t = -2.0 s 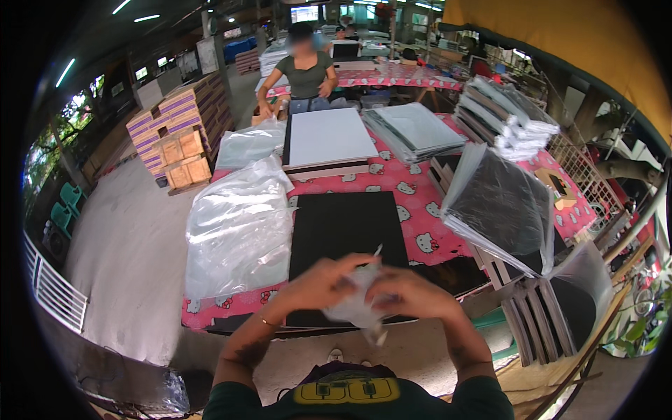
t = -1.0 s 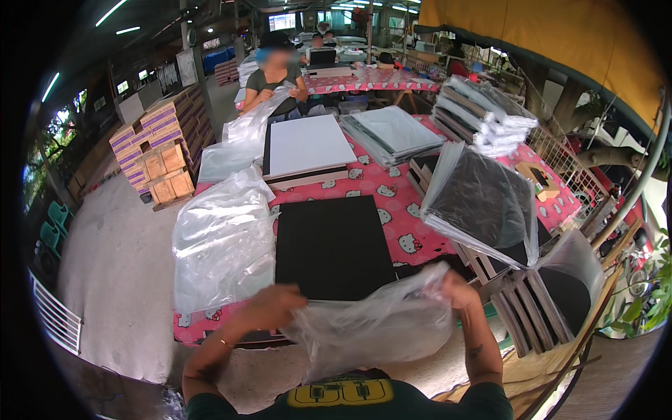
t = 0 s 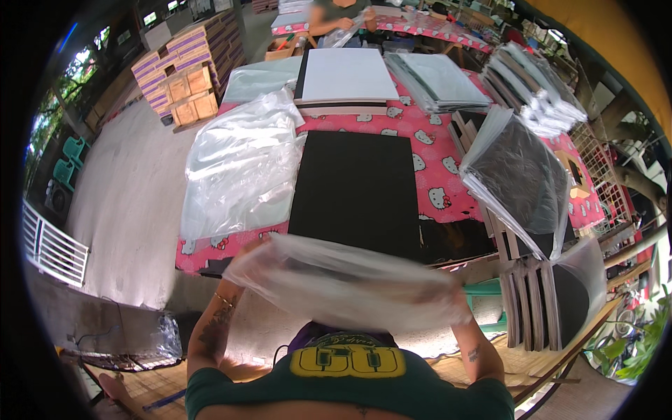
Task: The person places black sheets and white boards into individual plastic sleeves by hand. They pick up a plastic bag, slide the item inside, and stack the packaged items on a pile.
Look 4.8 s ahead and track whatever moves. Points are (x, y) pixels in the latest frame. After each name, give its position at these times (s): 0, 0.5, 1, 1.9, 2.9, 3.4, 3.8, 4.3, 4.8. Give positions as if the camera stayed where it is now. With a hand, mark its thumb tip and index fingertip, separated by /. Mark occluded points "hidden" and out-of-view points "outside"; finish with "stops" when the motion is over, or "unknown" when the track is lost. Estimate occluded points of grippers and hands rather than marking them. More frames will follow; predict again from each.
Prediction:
clear plastic sleeve: (346, 283) (356, 295) (354, 278) (386, 112) (516, 173) (524, 180) stops
black and white board: (355, 194) (355, 194) (346, 200) (380, 111) (523, 174) (528, 180) (519, 180) stops
clear plastic sleeve: hidden hidden hidden hidden (249, 161) (249, 161) (249, 161) (230, 172) (261, 200)
left hand: (267, 245)/(277, 244) (282, 284)/(288, 274) (290, 275)/(283, 255) (284, 174)/(288, 170) (455, 153)/(456, 146) (466, 180)/(465, 160) (263, 193)/(256, 176) (291, 190)/(290, 193) (286, 206)/(288, 209)
right hand: (445, 286)/(422, 286) (441, 299)/(433, 285) (425, 285)/(431, 262) (443, 207)/(439, 202) (560, 245)/(559, 239) (545, 257)/(550, 261) (512, 226)/(524, 216) (322, 206)/(313, 204) (326, 188)/(334, 180)

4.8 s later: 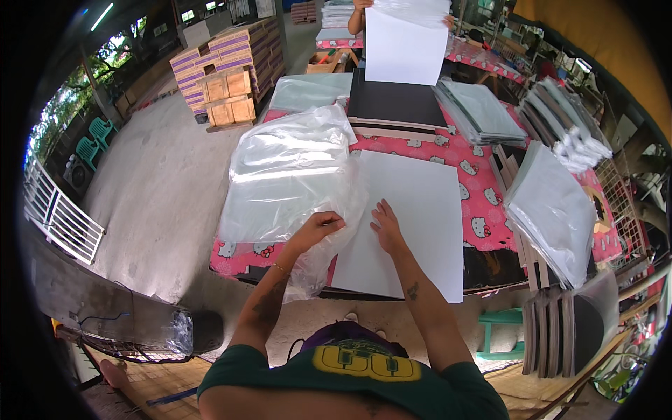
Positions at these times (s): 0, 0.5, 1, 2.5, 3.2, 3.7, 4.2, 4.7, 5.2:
clear plastic sleeve: (320, 215) (344, 186) (361, 202) (425, 269) (449, 282) (416, 275) (399, 293) (399, 302) (426, 129)
black and white board: (404, 223) (404, 223) (404, 223) (404, 223) (404, 223) (404, 223) (404, 223) (403, 232) (414, 165)
left hand: (341, 223)/(341, 227) (322, 187)/(320, 193) (360, 185)/(350, 175) (395, 246)/(404, 248) (370, 274)/(367, 269) (339, 217)/(358, 218) (322, 260)/(326, 261) (326, 292)/(325, 273) (294, 130)/(304, 117)
right hand: (377, 209)/(383, 201) (399, 184)/(387, 179) (389, 242)/(377, 232) (462, 245)/(466, 246) (501, 286)/(478, 275) (489, 291)/(478, 286) (474, 314)/(460, 305) (461, 309)/(467, 291) (546, 191)/(541, 175)

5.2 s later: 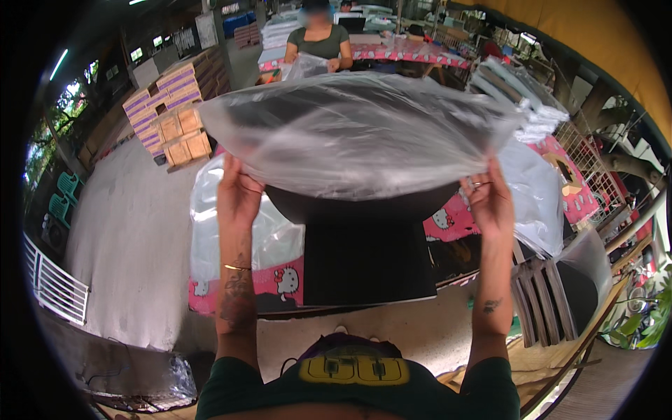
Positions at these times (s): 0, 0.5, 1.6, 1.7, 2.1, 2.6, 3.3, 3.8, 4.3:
clear plastic sleeve: (359, 136) (361, 164) (525, 193) (522, 191) (513, 188) stops
black and white board: (359, 173) (361, 167) (526, 194) (523, 191) (514, 188) stops
clear plastic sleeve: hidden hidden (301, 194) (301, 194) (256, 204) (235, 223) (326, 276) (370, 246) (361, 299)
left hand: (233, 164)/(240, 149) (290, 214)/(289, 206) (459, 197)/(459, 197) (453, 202)/(454, 200) (262, 241)/(259, 240) (300, 248)/(298, 247) (262, 239)/(260, 238) (301, 245)/(282, 226) (293, 253)/(310, 253)
right hand: (496, 172)/(488, 157) (425, 219)/(427, 213) (561, 235)/(566, 238) (562, 237)/(570, 239) (481, 233)/(482, 227) (317, 245)/(310, 242) (422, 237)/(410, 226) (454, 260)/(466, 263) (440, 309)/(437, 306)

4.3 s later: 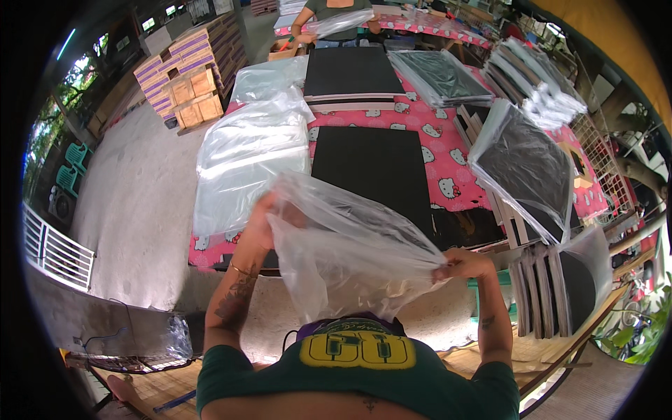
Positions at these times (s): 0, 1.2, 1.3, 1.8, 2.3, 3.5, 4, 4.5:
clear plastic sleeve: (352, 250) (364, 273) (366, 269) (370, 166) (381, 104) (522, 162) stops
black and white board: (370, 184) (367, 194) (367, 195) (371, 176) (381, 111) (522, 162) stops
left hand: (290, 202)/(307, 204) (299, 267)/(296, 253) (300, 268)/(296, 249) (210, 140)/(231, 121) (299, 173)/(302, 170) (580, 109)/(576, 63) unknown
right hand: (436, 277)/(433, 274) (431, 272)/(438, 254) (428, 271)/(436, 253) (525, 180)/(518, 152) (438, 172)/(437, 166) unknown

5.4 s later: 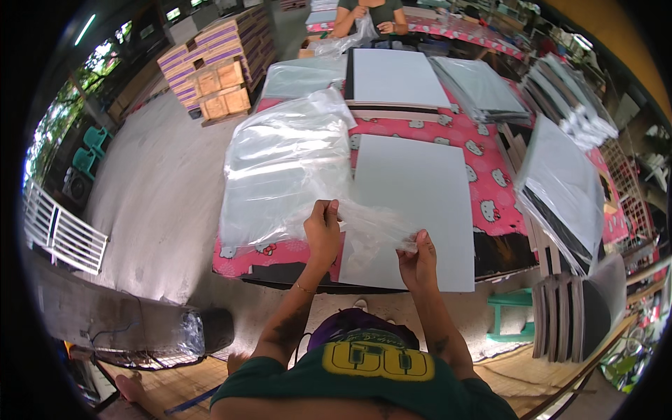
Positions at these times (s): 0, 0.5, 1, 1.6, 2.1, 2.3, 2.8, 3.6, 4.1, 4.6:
clear plastic sleeve: (362, 226) (423, 279) (470, 295) (404, 324) (403, 312) (410, 299) (456, 280) (451, 100) (590, 179) (583, 189)
black and white board: (410, 208) (410, 208) (410, 208) (410, 208) (410, 208) (418, 218) (431, 246) (444, 110) (581, 178) (579, 189)
left hand: (336, 206)/(336, 209) (412, 231)/(417, 223) (379, 314)/(380, 300) (321, 284)/(337, 284) (322, 293)/(328, 283) (336, 284)/(333, 269) (276, 212)/(289, 181) (376, 146)/(369, 134) (521, 156)/(520, 159) (483, 181)/(480, 171)
right hand: (418, 231)/(412, 232) (437, 278)/(431, 262) (539, 262)/(524, 254) (488, 324)/(476, 313) (469, 314)/(466, 301) (467, 298)/(475, 280) (562, 279)/(555, 248) (485, 183)/(485, 180) (597, 230)/(594, 230) (579, 255)/(592, 254)

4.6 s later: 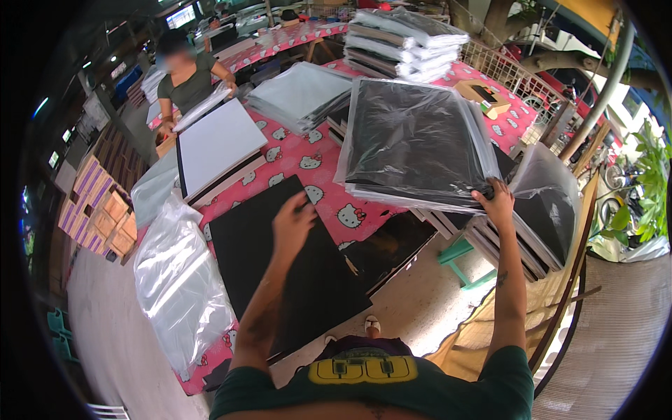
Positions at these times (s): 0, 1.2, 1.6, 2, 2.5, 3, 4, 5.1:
clear plastic sleeve: (415, 142) (373, 196) stops
black and white board: (415, 142) (373, 196) stops
clear plastic sleeve: (181, 281) (246, 293) (264, 285) (293, 286) (281, 295) (304, 307) (306, 303) (294, 323)
clear plastic sleeve: hidden (183, 310) (209, 303) (145, 300) (200, 315) (124, 323) (178, 343) (181, 344)
left hand: (306, 210)/(302, 199) (209, 305)/(209, 305) (208, 289)/(208, 288) (85, 312)/(86, 312) (262, 303)/(257, 296) (166, 315)/(164, 309) (132, 342)/(137, 337) (232, 353)/(221, 339)
right hand: (475, 193)/(491, 179) (249, 303)/(245, 302) (275, 294)/(269, 290) (339, 270)/(336, 262) (326, 295)/(315, 292) (341, 273)/(342, 264) (347, 261)/(330, 259) (329, 311)/(314, 292)

